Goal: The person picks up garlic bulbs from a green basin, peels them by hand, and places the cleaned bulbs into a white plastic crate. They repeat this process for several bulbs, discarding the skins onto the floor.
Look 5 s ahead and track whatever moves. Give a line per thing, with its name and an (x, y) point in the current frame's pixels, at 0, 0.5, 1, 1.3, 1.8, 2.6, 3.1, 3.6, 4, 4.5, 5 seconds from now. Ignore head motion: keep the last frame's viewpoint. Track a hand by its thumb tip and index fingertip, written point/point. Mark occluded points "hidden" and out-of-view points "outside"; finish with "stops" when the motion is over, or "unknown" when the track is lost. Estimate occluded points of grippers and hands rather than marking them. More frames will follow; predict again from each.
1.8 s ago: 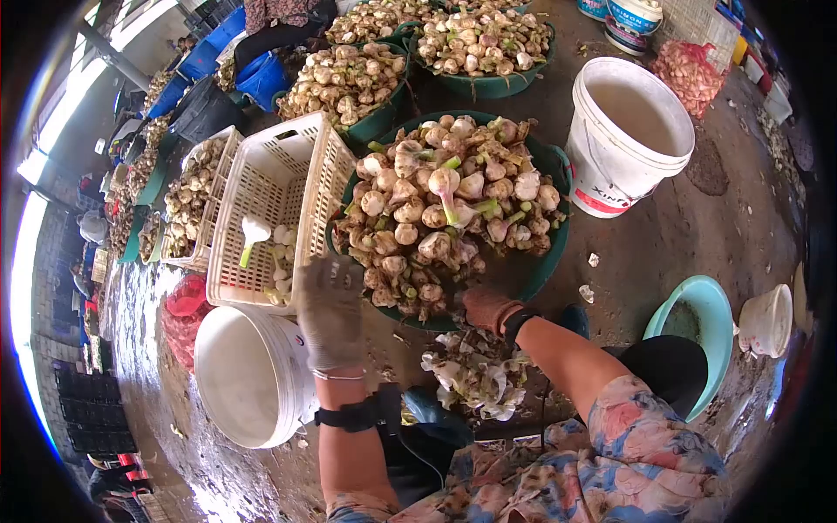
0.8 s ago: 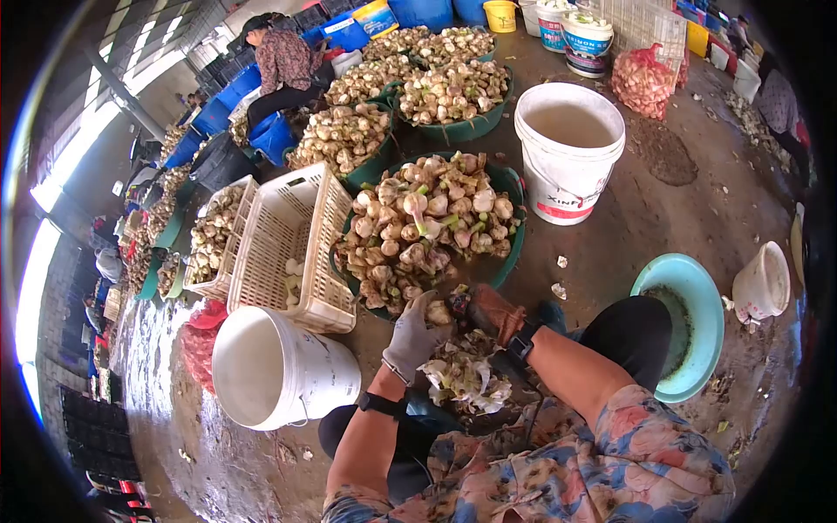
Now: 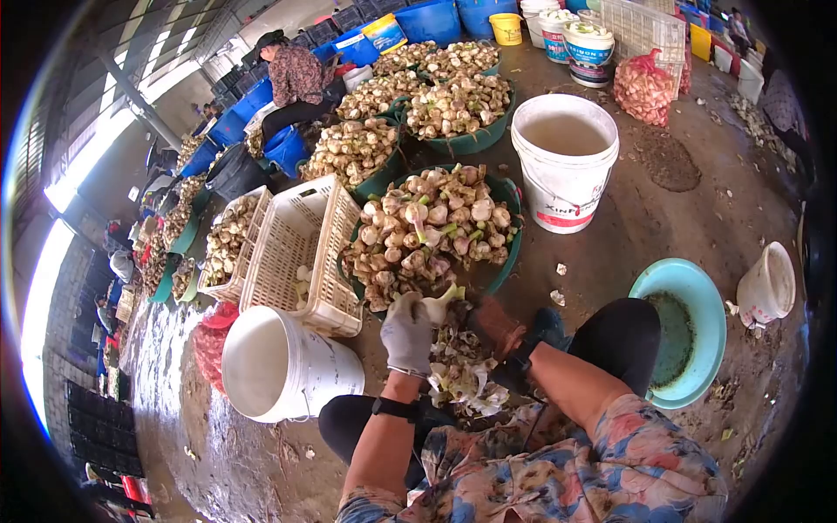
garlic bulb: (434, 310) (440, 316) (429, 311) (442, 314) (417, 299) hidden hidden hidden hidden hidden hidden
garlic bulb: hidden hidden hidden hidden hidden hidden hidden (411, 284) (427, 308) (439, 316) (436, 311)
small dark knife: (459, 310) (473, 304) (453, 315) (449, 313) (442, 310) hidden hidden (438, 274) (452, 299) (468, 307) (465, 317)
left hand: (425, 304)/(416, 297) (423, 306)/(429, 297) (427, 299)/(428, 293) (426, 298)/(437, 291) (397, 290)/(415, 290) (361, 253)/(370, 251) (378, 265)/(386, 265) (406, 277)/(409, 266) (444, 325)/(427, 295) (450, 334)/(434, 295) (438, 314)/(440, 303)
right hand: (455, 305)/(448, 299) (469, 295)/(463, 292) (449, 302)/(445, 303) (455, 344)/(453, 335) (438, 316)/(432, 305) (422, 271)/(422, 248) (415, 272)/(421, 265) (433, 274)/(422, 271) (448, 301)/(446, 308) (461, 304)/(457, 308) (458, 318)/(447, 313)

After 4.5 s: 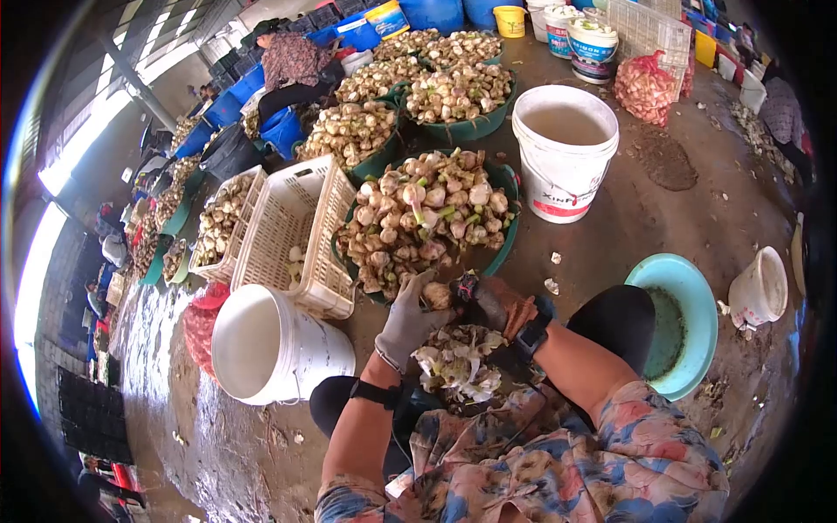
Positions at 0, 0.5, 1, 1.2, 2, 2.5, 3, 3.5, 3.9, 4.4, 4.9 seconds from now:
garlic bulb: (437, 295) (434, 290) (448, 294) (439, 306) (401, 284) (283, 238) hidden hidden hidden hidden hidden
garlic bulb: hidden hidden hidden hidden hidden hidden (405, 259) (426, 283) (429, 287) (444, 287) (452, 300)
small dark knife: (466, 288) (462, 298) hidden hidden hidden (428, 268) (428, 251) (450, 282) (456, 287) (463, 294) (458, 301)
left hand: (448, 313)/(433, 274) (436, 292)/(438, 282) (440, 285)/(431, 274) (434, 289)/(437, 282) (382, 267)/(403, 265) (287, 245)/(310, 242) (412, 265)/(387, 236) (441, 297)/(425, 264) (419, 273)/(433, 280) (433, 277)/(421, 264) (440, 286)/(443, 279)
right hand: (458, 284)/(455, 288) (455, 298)/(444, 293) (451, 300)/(442, 296) (464, 301)/(462, 295) (433, 313)/(420, 298) (431, 269)/(434, 269) (422, 244)/(419, 242) (454, 277)/(444, 268) (454, 280)/(443, 273) (459, 285)/(444, 274) (471, 298)/(473, 293)

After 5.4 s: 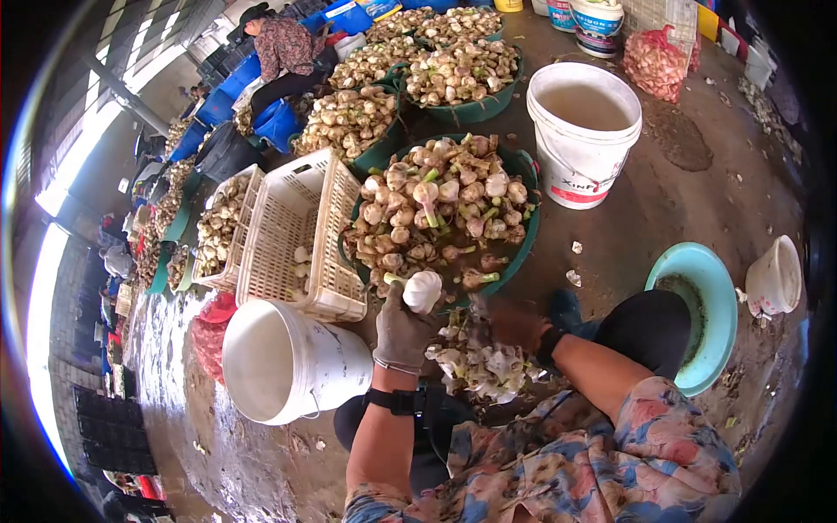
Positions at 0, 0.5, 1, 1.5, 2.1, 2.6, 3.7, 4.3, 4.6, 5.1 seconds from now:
garlic bulb: (422, 290) (419, 280) (430, 263) (436, 265) (295, 230) hidden hidden hidden hidden hidden
garlic bulb: hidden hidden hidden hidden hidden (451, 275) (458, 294) (465, 312) (436, 298) (446, 294)
small dark knife: (477, 315) (451, 286) (451, 286) (456, 284) (465, 285) (480, 258) (494, 294) (486, 298) (482, 300) (475, 303)
left hand: (400, 284)/(418, 277) (393, 274)/(414, 267) (415, 265)/(419, 267) (418, 266)/(420, 271) (303, 246)/(320, 237) (457, 290)/(440, 255) (448, 294)/(433, 274) (445, 299)/(456, 289) (428, 294)/(438, 282) (434, 288)/(440, 279)
right hand: (481, 331)/(474, 315) (452, 274)/(443, 274) (452, 286)/(449, 273) (453, 283)/(455, 272) (467, 283)/(468, 267) (469, 258)/(463, 261) (487, 287)/(476, 276) (490, 328)/(488, 317) (487, 366)/(490, 351) (477, 295)/(472, 279)

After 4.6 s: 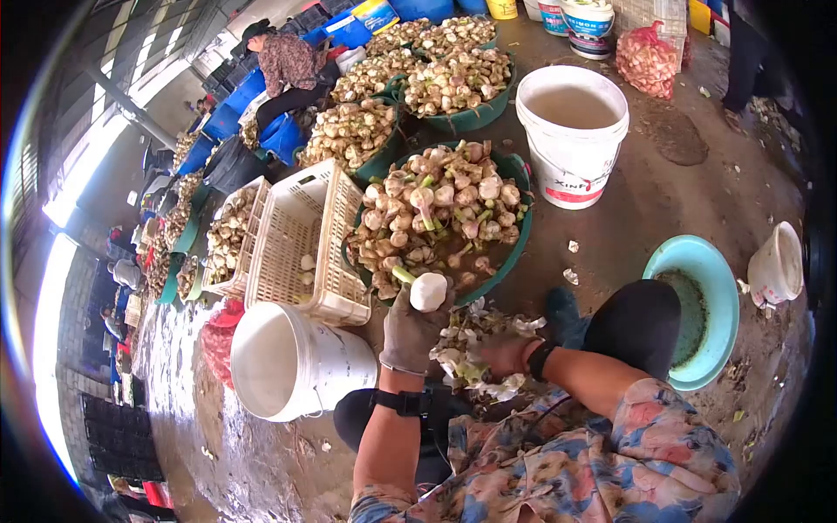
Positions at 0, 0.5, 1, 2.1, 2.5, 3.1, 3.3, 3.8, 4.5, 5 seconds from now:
garlic bulb: (428, 292) (439, 289) (450, 294) (436, 300) (486, 162) hidden hidden hidden hidden hidden
garlic bulb: hidden hidden hidden hidden hidden (430, 273) (436, 276) (444, 294) (456, 298) (459, 313)
small dark knife: (473, 293) (466, 296) (478, 297) (481, 316) (481, 196) (451, 270) (458, 272) (468, 286) (481, 300) (486, 308)
left hand: (419, 287)/(430, 277) (427, 282)/(433, 275) (445, 293)/(444, 273) (411, 286)/(439, 281) (392, 261)/(403, 259) (423, 268)/(408, 253) (439, 284)/(424, 258) (459, 305)/(444, 280) (442, 280)/(433, 279) (451, 298)/(452, 287)
right hand: (484, 361)/(486, 347) (468, 289)/(462, 274) (474, 296)/(466, 288) (481, 333)/(475, 319) (492, 176)/(472, 181) (447, 275)/(448, 273) (453, 271)/(448, 266) (464, 286)/(458, 281) (470, 297)/(464, 291) (475, 307)/(460, 301)

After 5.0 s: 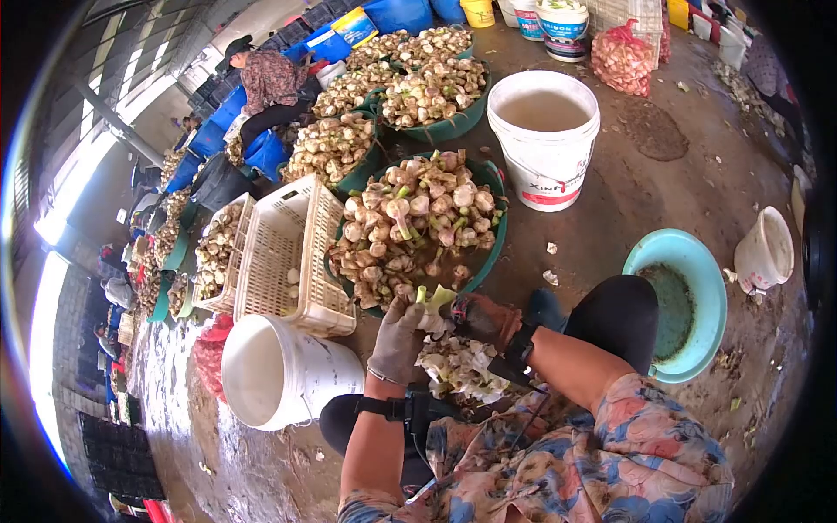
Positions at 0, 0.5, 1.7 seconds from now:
garlic bulb: (430, 316) (414, 294) hidden
small dark knife: (458, 311) hidden (442, 273)
left hand: (421, 302)/(422, 291) (393, 282)/(410, 274) (422, 293)/(407, 264)
right hand: (446, 311)/(433, 305) (457, 350)/(452, 345) (437, 273)/(432, 274)

